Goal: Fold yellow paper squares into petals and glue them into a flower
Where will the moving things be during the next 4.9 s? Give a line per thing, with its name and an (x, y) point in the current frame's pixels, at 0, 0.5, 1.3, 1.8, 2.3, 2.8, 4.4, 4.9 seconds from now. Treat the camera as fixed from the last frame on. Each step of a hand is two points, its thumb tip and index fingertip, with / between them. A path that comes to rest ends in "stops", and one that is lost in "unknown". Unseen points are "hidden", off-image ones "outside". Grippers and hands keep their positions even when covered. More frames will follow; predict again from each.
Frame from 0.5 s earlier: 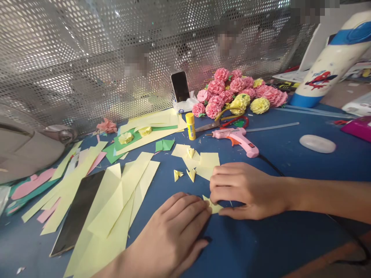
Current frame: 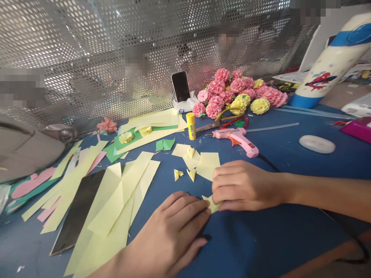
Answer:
left hand: (207, 239)/(214, 215) (206, 236)/(216, 215) (207, 204)/(215, 196) (207, 199)/(210, 207) (208, 193)/(206, 203) (209, 196)/(210, 206) unknown
right hand: (219, 208)/(217, 204) (209, 200)/(215, 201) (226, 205)/(218, 206) (232, 211)/(218, 208) (236, 204)/(216, 213) (235, 205)/(217, 214) (231, 215)/(217, 213) (230, 213)/(217, 212)

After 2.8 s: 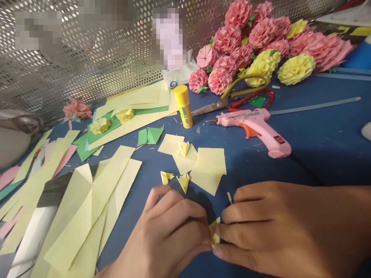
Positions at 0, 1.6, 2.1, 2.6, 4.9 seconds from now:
right hand: (254, 267)/(218, 255) (240, 259)/(218, 254) (238, 256)/(219, 253) (218, 224)/(216, 226) (209, 216)/(209, 219)

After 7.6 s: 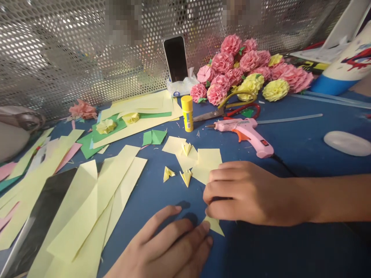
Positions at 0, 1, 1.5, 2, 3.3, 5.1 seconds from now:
folded yellow paper petal: (214, 224) (213, 224) (213, 222) (214, 219) (218, 222) (214, 215)
right hand: (213, 203)/(218, 211) (230, 232)/(249, 239) (212, 212)/(214, 216) (210, 216)/(207, 219) (237, 235)/(234, 232) (233, 240)/(231, 236)

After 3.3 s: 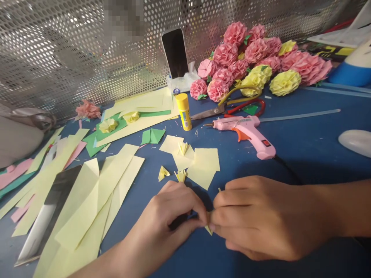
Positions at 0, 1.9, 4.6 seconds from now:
folded yellow paper petal: (209, 225) (206, 217) (207, 220)
left hand: (204, 217)/(207, 228) (192, 246)/(207, 227) unknown
right hand: (225, 241)/(225, 236) (222, 244)/(221, 239) (213, 223)/(213, 213)

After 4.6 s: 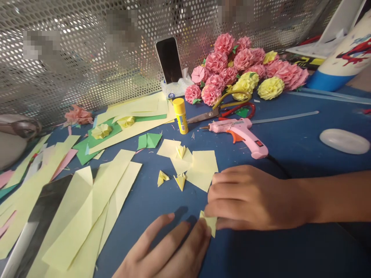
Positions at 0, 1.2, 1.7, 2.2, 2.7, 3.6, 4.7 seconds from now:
right hand: (216, 225)/(214, 215) (205, 223)/(209, 219) (200, 221)/(209, 216) (200, 218)/(208, 215) (220, 234)/(211, 227) (224, 224)/(214, 221) (223, 237)/(215, 231)

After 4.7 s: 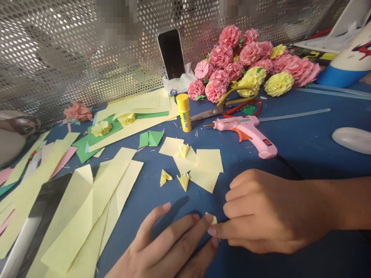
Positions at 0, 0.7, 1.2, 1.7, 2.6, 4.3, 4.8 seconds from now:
folded yellow paper petal: (213, 221) (211, 223) (184, 200) stops
yellow paper square: (170, 147) (170, 147) (170, 147) (177, 141) (216, 249) (217, 235) (214, 238)
left hand: (205, 269)/(216, 242) (200, 269)/(214, 243) (186, 237)/(195, 227) (180, 142)/(174, 147) (202, 244)/(210, 249) unknown
right hand: (231, 242)/(221, 234) (238, 257)/(224, 237) (236, 248)/(225, 233) (241, 251)/(227, 238) (226, 255)/(229, 229) (229, 243)/(236, 237) (226, 239)/(213, 231)

